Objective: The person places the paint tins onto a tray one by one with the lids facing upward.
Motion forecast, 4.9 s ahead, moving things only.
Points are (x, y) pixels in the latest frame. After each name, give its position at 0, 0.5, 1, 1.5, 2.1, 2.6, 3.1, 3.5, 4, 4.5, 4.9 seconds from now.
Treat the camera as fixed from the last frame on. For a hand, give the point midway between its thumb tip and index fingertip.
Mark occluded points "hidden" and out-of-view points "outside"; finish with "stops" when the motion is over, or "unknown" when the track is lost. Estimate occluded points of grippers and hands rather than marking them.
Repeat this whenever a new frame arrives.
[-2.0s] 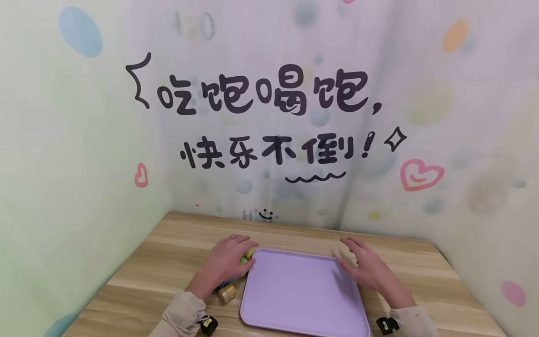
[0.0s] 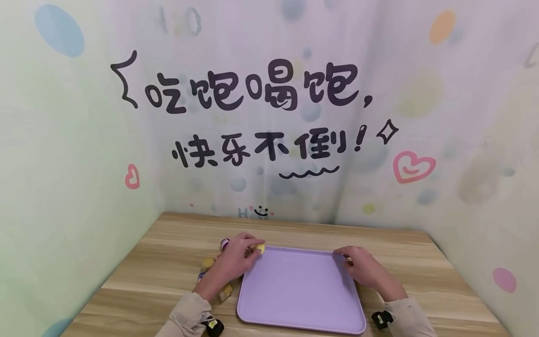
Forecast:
left hand: (262, 247) (260, 248) (258, 250) (257, 249) (235, 239) (229, 245) (230, 245) (227, 246) (225, 247) (224, 244) (225, 241)

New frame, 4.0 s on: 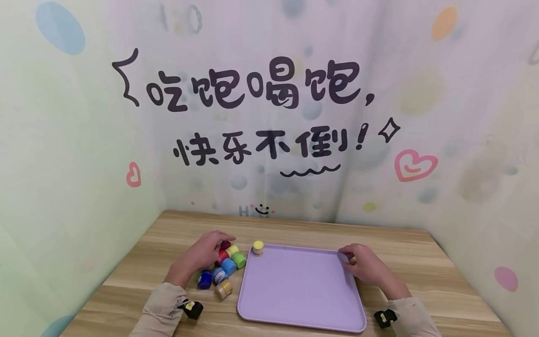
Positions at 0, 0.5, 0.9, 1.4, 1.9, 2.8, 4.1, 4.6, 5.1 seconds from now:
purple paint tin: (225, 244) (221, 242) (223, 238) (226, 234) (236, 234) (259, 234) (270, 245) stops
left hand: (226, 245) (225, 242) (227, 239) (229, 235) (239, 234) (262, 234) (274, 245) stops

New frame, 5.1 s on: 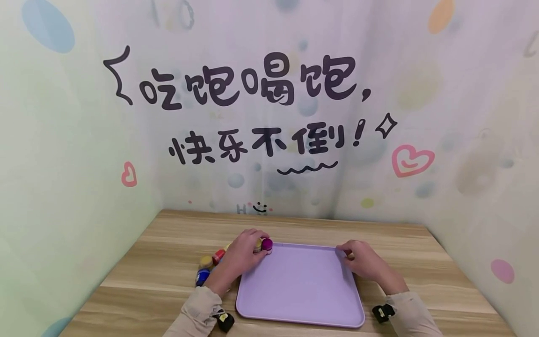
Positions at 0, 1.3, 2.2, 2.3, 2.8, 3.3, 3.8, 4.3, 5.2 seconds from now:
yellow paint tin: (231, 248) (231, 248) (231, 248) (231, 248) (231, 246) (231, 242) (234, 240) (241, 237) (261, 234)
left hand: (267, 244) (239, 232) (231, 248) (232, 247) (232, 245) (232, 238) (236, 240) (243, 236) (263, 231)

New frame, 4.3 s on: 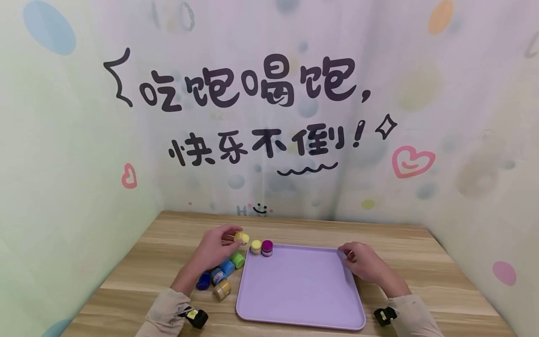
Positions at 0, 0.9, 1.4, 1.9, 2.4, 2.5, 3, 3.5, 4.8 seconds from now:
yellow paint tin: (241, 239) (261, 236) (272, 235) (279, 240) (279, 243) (279, 243) (278, 246) stops
left hand: (243, 237) (263, 233) (274, 233) (281, 238) (283, 241) (283, 242) (282, 246) (281, 246) (254, 233)

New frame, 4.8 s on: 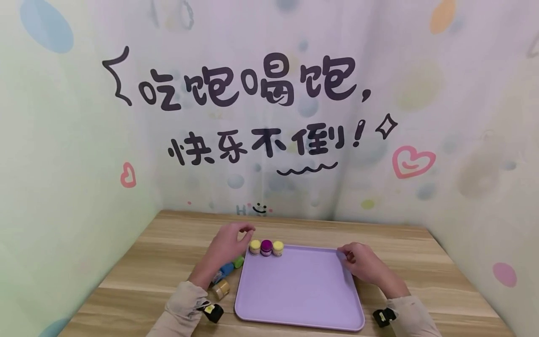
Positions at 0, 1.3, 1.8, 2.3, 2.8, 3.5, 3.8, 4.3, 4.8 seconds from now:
green paint tin: (238, 263) (238, 263) (236, 258) (237, 257) (238, 257) (247, 248) (254, 244) (262, 244) (275, 243)
left hand: (254, 232) (242, 256) (243, 255) (245, 258) (244, 258) (250, 249) (256, 244) (265, 242) (277, 243)

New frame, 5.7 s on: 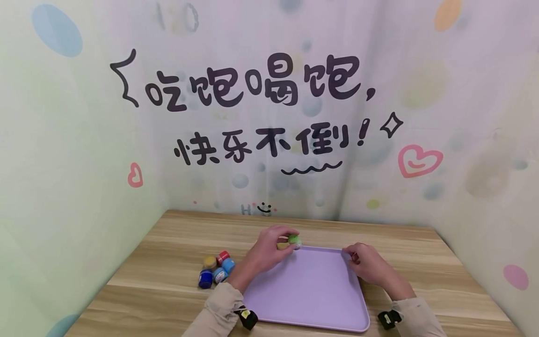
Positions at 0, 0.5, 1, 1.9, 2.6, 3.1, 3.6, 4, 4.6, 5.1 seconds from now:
green paint tin: (295, 242) (297, 246) stops
left hand: (297, 241) (301, 247) (301, 254) (295, 245) (278, 242) (265, 245) (252, 244) (238, 246) (231, 251) (229, 250)

